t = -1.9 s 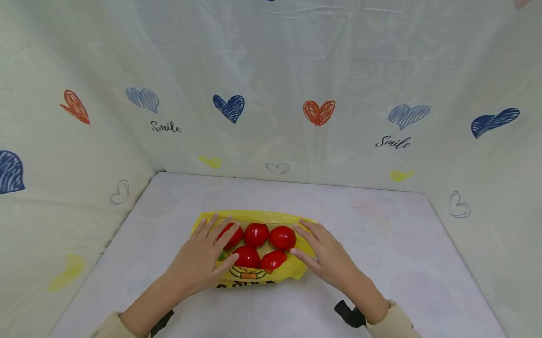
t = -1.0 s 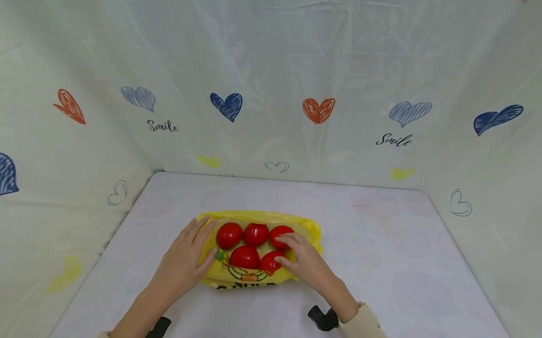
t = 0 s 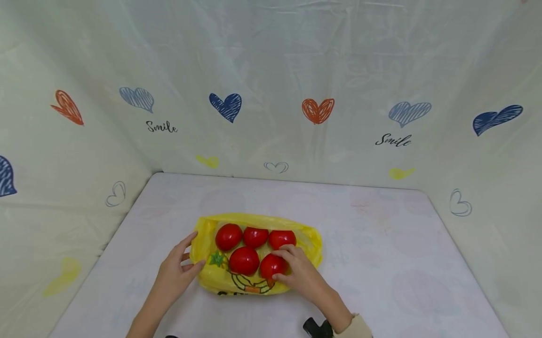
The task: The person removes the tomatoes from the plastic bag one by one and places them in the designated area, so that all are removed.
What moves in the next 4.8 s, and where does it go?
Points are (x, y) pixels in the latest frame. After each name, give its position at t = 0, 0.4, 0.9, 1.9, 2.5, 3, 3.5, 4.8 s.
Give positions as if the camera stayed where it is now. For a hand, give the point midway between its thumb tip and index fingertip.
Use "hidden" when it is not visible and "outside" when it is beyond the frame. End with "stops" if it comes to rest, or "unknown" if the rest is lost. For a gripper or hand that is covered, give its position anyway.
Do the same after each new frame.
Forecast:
red and yellow tomato: (273, 268) (273, 269) (273, 269) (279, 251) (306, 235) (334, 233) (342, 239) (344, 238)
right hand: (269, 269) (267, 273) (266, 274) (275, 255) (308, 237) (340, 232) (348, 236) (359, 230)

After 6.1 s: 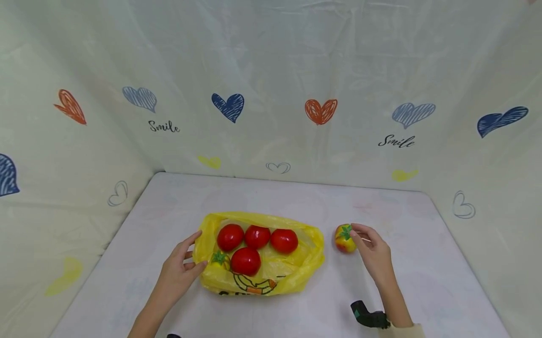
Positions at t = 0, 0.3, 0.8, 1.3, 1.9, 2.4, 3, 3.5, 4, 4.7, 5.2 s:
red and yellow tomato: (285, 241) (285, 241) (285, 241) (285, 241) (283, 241) (282, 237) (282, 235) (282, 236) (280, 242) (289, 242) (309, 239)
right hand: (353, 232) (334, 236) (302, 244) (286, 249) (281, 247) (279, 245) (280, 241) (278, 242) (277, 245) (289, 245) (312, 243)

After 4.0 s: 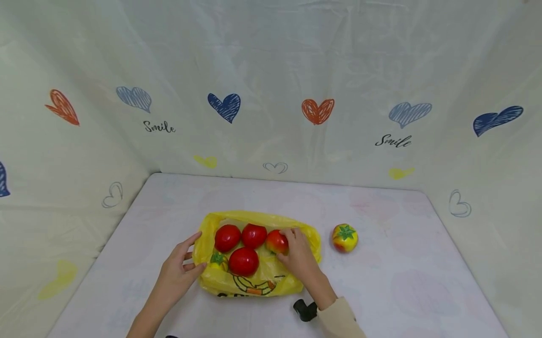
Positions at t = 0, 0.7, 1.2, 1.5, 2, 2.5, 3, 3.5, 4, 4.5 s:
red and yellow tomato: (278, 242) (287, 243) (307, 239) (325, 238) (349, 238) (368, 238) (372, 242) stops
right hand: (275, 246) (287, 246) (310, 243) (330, 242) (363, 244) (378, 242) (383, 245) stops

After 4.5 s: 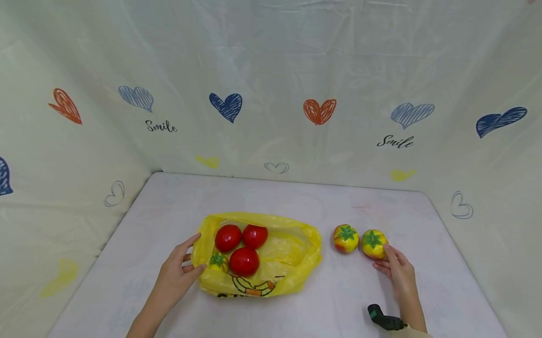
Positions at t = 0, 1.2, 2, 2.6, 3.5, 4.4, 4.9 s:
right hand: (388, 248) (393, 248) (395, 253) (384, 266) (293, 255) (245, 268) (241, 268)

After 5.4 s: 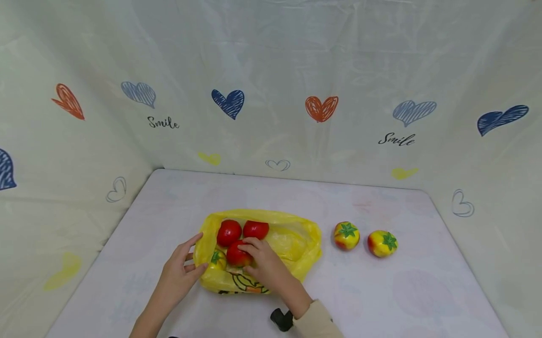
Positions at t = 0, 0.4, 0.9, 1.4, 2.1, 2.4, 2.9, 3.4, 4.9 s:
red and yellow tomato: (240, 254) (239, 254) (239, 254) (240, 254) (246, 256) (251, 255) (264, 254) (281, 253) (356, 258)
right hand: (236, 261) (236, 257) (235, 257) (236, 257) (243, 261) (248, 260) (263, 258) (282, 257) (368, 260)

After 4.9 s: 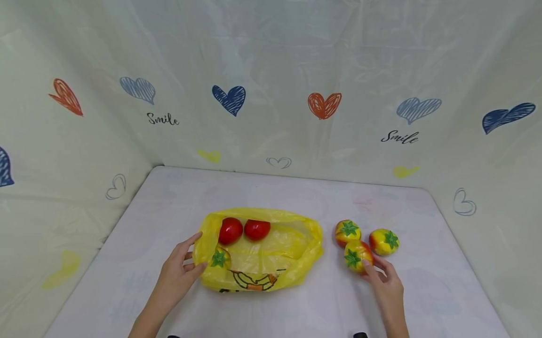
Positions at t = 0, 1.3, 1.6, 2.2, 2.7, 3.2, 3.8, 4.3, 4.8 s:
right hand: (370, 259) (383, 266) (387, 266) (384, 254) (342, 248) (298, 250) (253, 258) (231, 260) (219, 259)

